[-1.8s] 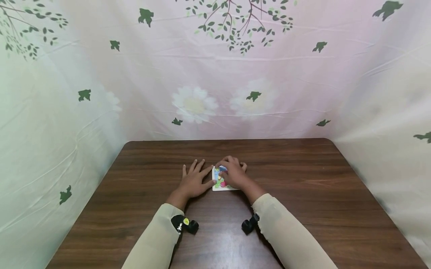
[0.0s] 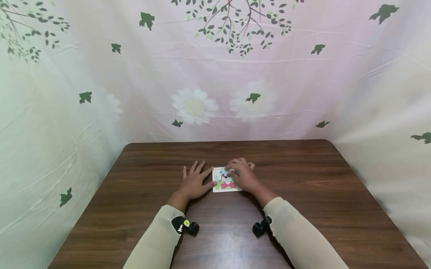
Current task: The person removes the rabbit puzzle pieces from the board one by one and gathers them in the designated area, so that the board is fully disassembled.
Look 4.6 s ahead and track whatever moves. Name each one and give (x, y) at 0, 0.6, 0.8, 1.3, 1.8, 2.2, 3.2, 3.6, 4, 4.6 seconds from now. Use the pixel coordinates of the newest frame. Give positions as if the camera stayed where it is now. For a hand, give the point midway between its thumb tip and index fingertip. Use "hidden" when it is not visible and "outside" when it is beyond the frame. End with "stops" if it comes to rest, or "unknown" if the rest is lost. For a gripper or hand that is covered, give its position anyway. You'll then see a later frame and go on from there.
blue and green corner puzzle piece: (224, 171) (235, 171) (240, 171) (245, 170) (245, 171) (245, 171) (245, 171) (245, 171) hidden hidden
right hand: (229, 173) (241, 172) (247, 171) (251, 172) (251, 174) (251, 173) (251, 172) (246, 169) (238, 169) (225, 173)

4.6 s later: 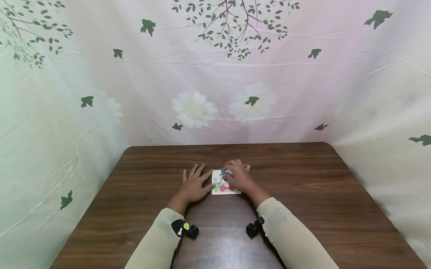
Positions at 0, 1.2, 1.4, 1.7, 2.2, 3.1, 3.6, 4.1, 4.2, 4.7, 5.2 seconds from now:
blue and pink edge puzzle piece: (226, 173) (225, 173) (225, 173) (225, 173) (225, 172) (224, 174) (224, 174) (223, 175) (223, 175) (231, 173) (245, 172)
right hand: (224, 176) (224, 177) (224, 175) (227, 175) (227, 175) (227, 176) (227, 176) (228, 178) (228, 177) (235, 175) (250, 173)

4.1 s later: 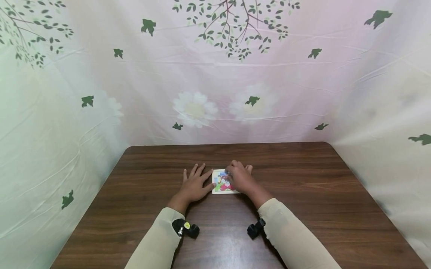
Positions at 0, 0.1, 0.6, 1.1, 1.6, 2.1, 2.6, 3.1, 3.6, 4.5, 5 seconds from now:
blue and pink edge puzzle piece: (224, 174) (224, 174) (231, 172) (245, 172) (252, 172) stops
right hand: (228, 177) (228, 177) (236, 174) (250, 173) (258, 174) (262, 173) (263, 173) (261, 174) (261, 174) (260, 173) (257, 171)

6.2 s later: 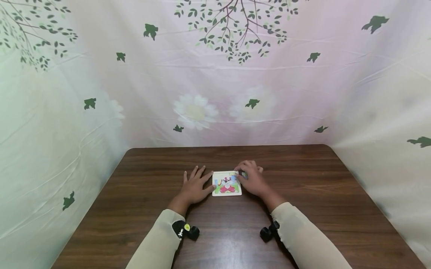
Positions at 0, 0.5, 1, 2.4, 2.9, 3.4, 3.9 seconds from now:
right hand: (238, 175) (234, 181) (234, 183) (234, 181) (235, 179) stops

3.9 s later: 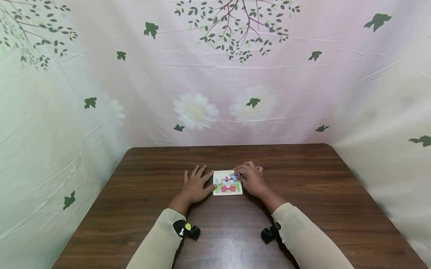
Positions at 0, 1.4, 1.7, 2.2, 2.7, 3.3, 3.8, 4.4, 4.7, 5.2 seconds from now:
blue and yellow corner puzzle piece: (236, 176) (253, 173) (257, 173) (260, 173) (260, 174) (264, 173) stops
right hand: (238, 178) (259, 176) (264, 176) (267, 176) (268, 176) (272, 175) stops

